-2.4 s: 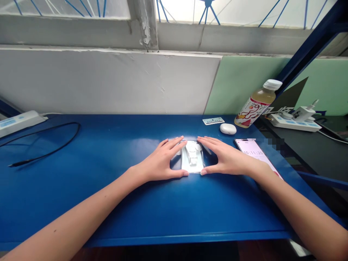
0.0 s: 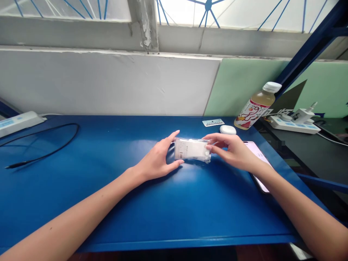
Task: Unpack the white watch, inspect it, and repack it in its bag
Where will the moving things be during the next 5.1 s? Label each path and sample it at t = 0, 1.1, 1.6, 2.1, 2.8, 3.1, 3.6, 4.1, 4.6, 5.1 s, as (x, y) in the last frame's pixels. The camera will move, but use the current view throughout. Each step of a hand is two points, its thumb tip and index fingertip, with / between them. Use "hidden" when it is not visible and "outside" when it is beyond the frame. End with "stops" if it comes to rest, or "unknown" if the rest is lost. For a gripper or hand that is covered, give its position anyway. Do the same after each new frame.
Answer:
white wristwatch: (202, 151) hidden hidden hidden (207, 158) (206, 157) (206, 157) stops
clear plastic bag with white card: (192, 150) (190, 156) (191, 157) (191, 157) (191, 157) (190, 156) (189, 156) (189, 156) (187, 156) (186, 156)
left hand: (182, 162)/(180, 132) (182, 166)/(181, 146) (182, 166)/(181, 148) (181, 166)/(181, 149) (186, 167)/(182, 145) (187, 170)/(183, 147) (185, 166)/(183, 148) (184, 166)/(181, 148) stops
right hand: (207, 148)/(202, 142) (201, 162)/(198, 146) (206, 155)/(193, 143) (209, 152)/(197, 150) (210, 151)/(201, 151) (210, 154)/(200, 152) (203, 162)/(200, 157) (213, 156)/(211, 156) (204, 161)/(200, 155) (203, 160)/(200, 157)

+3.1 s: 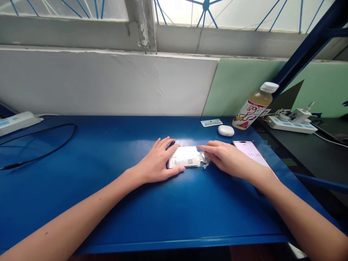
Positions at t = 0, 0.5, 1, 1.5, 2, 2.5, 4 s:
white wristwatch: (204, 157) (204, 157) (204, 155) (203, 156) (202, 155) (204, 143) (199, 135)
clear plastic bag with white card: (188, 157) (187, 156) (187, 156) (185, 156) (184, 157) (182, 148) (188, 157)
left hand: (184, 170)/(181, 148) (183, 166)/(181, 148) (182, 166)/(179, 148) (182, 167)/(179, 147) (181, 168)/(180, 149) (176, 158)/(172, 144) (182, 151)/(185, 159)
right hand: (208, 154)/(198, 152) (201, 162)/(198, 157) (211, 156)/(209, 156) (202, 161)/(198, 155) (201, 160)/(198, 157) (210, 144)/(207, 143) (194, 137)/(196, 134)

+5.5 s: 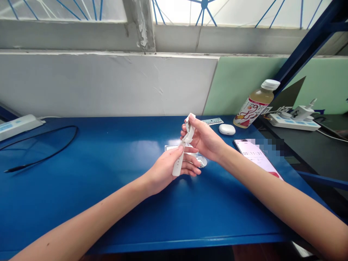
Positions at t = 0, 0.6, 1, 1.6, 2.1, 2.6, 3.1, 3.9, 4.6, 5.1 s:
white wristwatch: (186, 138) (195, 126) (197, 123) (192, 129) (191, 138) (190, 140) (180, 131) (200, 142) (207, 143) (199, 153)
left hand: (189, 144)/(198, 153) (190, 152)/(205, 154) (179, 139)/(188, 137) (192, 153)/(195, 138) (198, 156)/(203, 157) (198, 154)/(202, 161) (178, 144)/(180, 143) (188, 158)/(187, 140) (186, 165)/(183, 148) (183, 163)/(181, 148)
right hand: (189, 115)/(186, 123) (202, 111)/(188, 108) (193, 114)/(195, 119) (185, 126)/(190, 124) (187, 120)/(175, 125) (184, 126)/(173, 124) (191, 133)/(183, 120) (214, 149)/(203, 141) (217, 146)/(211, 143) (208, 157)/(201, 152)

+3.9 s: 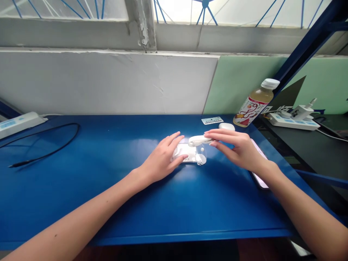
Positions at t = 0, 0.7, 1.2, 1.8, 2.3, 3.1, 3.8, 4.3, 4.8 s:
white wristwatch: (200, 140) (206, 142) (198, 151) (198, 152) (196, 152) hidden hidden hidden hidden
left hand: (187, 155)/(187, 138) (185, 162)/(182, 146) (182, 161)/(181, 146) (184, 164)/(182, 146) (183, 164)/(182, 146) (184, 166)/(187, 147) unknown
right hand: (213, 147)/(202, 139) (216, 144)/(211, 141) (207, 155)/(201, 150) (210, 154)/(204, 149) (206, 158)/(198, 148) (206, 155)/(201, 144) (201, 159)/(193, 157) (202, 161)/(194, 153) (200, 162)/(192, 154)

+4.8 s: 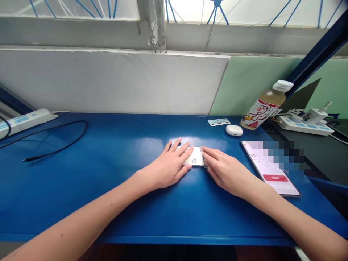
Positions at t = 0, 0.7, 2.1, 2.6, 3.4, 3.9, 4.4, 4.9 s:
white wristwatch: hidden hidden (206, 152) (199, 155) (195, 155) (192, 152) (193, 154) (195, 150)
clear plastic bag with white card: (194, 157) (193, 156) (203, 158) (198, 158) (195, 158) (192, 155) (194, 158) (191, 150)
left hand: (191, 166)/(195, 150) (192, 167)/(195, 149) (198, 179)/(204, 139) (196, 173)/(191, 150) (189, 177)/(190, 143) (187, 172)/(188, 141) (190, 173)/(189, 142) (184, 157)/(182, 141)
right hand: (208, 163)/(199, 155) (207, 164)/(199, 158) (217, 142)/(210, 140) (204, 171)/(202, 144) (206, 177)/(202, 143) (200, 172)/(195, 142) (203, 174)/(198, 140) (212, 156)/(204, 140)

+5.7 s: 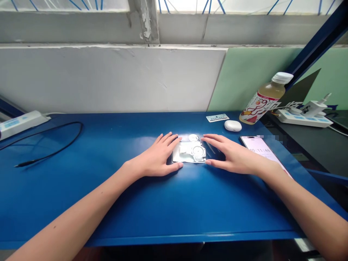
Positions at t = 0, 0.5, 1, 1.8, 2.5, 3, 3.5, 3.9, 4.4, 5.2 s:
white wristwatch: (195, 152) (196, 150) hidden hidden hidden hidden hidden hidden (206, 154) (206, 153)
left hand: (183, 165)/(182, 139) (186, 161)/(182, 140) (184, 152)/(183, 132) (186, 164)/(181, 139) (183, 167)/(180, 139) (185, 166)/(180, 138) (187, 162)/(184, 141) (188, 163)/(184, 145) (181, 161)/(180, 143) (188, 161)/(186, 145)
right hand: (208, 163)/(200, 139) (210, 161)/(203, 140) (210, 146)/(204, 143) (206, 164)/(202, 142) (206, 166)/(203, 139) (207, 163)/(203, 137) (204, 153)/(196, 144) (210, 150)/(196, 144) (208, 151)/(201, 153) (203, 159)/(199, 151)

